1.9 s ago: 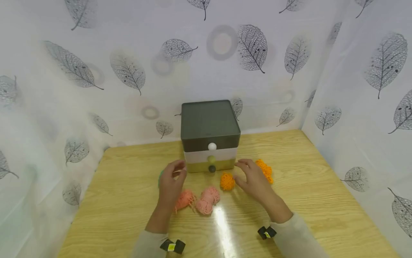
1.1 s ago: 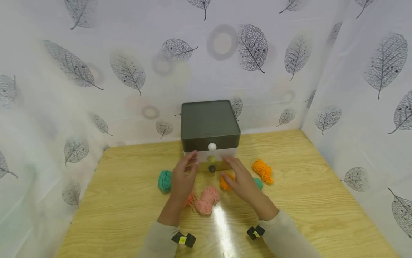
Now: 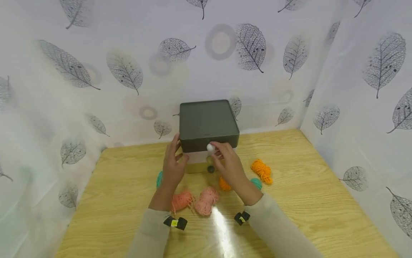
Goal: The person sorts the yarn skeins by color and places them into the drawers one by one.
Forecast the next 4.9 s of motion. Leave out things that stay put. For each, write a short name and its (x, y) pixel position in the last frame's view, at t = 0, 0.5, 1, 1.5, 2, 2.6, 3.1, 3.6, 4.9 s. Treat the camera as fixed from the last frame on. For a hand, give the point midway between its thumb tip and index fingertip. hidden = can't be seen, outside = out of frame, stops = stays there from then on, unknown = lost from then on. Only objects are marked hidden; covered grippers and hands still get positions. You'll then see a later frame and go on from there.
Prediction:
dark green drawer with white knob: (210, 144) (210, 144) (210, 146) (211, 151) (211, 155) stops
right hand: (211, 149) (210, 148) (210, 152) (211, 158) (211, 163) (218, 171) (222, 180) (223, 181) (225, 185)

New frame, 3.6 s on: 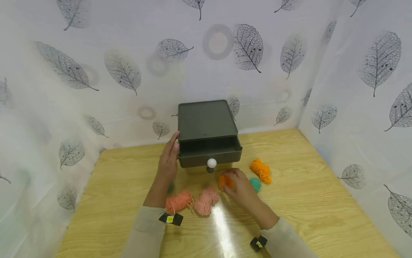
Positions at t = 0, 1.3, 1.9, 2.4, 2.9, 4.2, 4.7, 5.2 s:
small orange yarn ball: (226, 182) (225, 184) (226, 183) (225, 181) (227, 181) (227, 170) (222, 162) (219, 155)
right hand: (222, 181) (224, 185) (224, 183) (223, 182) (224, 182) (225, 171) (221, 162) (216, 156)

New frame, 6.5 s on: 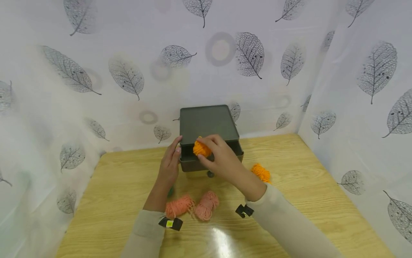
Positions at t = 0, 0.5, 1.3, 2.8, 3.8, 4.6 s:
small orange yarn ball: (202, 148) (197, 150) (195, 153) (191, 156) stops
right hand: (197, 148) (192, 150) (191, 153) (192, 154) (219, 145) (248, 151)

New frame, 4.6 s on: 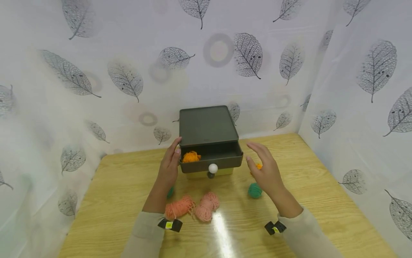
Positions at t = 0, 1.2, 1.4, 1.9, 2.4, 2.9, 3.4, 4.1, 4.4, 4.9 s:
long orange yarn skein: (259, 167) (261, 172) (261, 172) (260, 173) (261, 174) (261, 173) (262, 171) (263, 163) (263, 159) (261, 153)
right hand: (248, 151) (259, 168) (260, 170) (260, 172) (261, 173) (261, 172) (262, 169) (263, 162) (262, 158) (259, 152)

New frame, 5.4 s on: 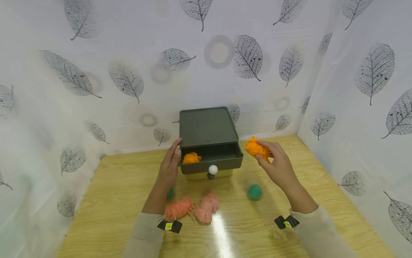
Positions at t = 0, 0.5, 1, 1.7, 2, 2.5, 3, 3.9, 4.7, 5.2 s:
long orange yarn skein: (257, 149) (254, 145) (247, 142) (234, 141) (230, 142) (225, 147) (223, 150) (221, 155) (223, 155) (224, 153)
left hand: (180, 145) (180, 145) (180, 145) (180, 145) (180, 145) (180, 145) (180, 145) (180, 145) (178, 145) (177, 159)
right hand: (257, 149) (253, 144) (245, 141) (232, 140) (229, 142) (222, 148) (220, 151) (219, 156) (226, 156) (240, 155)

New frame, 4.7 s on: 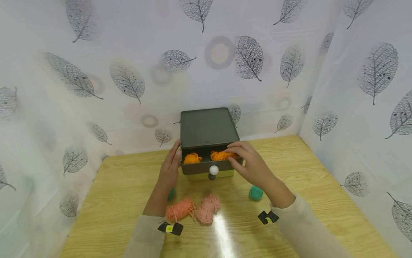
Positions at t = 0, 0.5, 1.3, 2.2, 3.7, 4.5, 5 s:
dark green drawer with white knob: (212, 163) (212, 163) (212, 164) (211, 158) (211, 151) stops
left hand: (179, 146) (177, 160) (179, 167) (183, 163) (187, 159) (184, 157) (182, 152)
right hand: (227, 156) (241, 155) (243, 161) (238, 156) (236, 151) (236, 150) (237, 155)

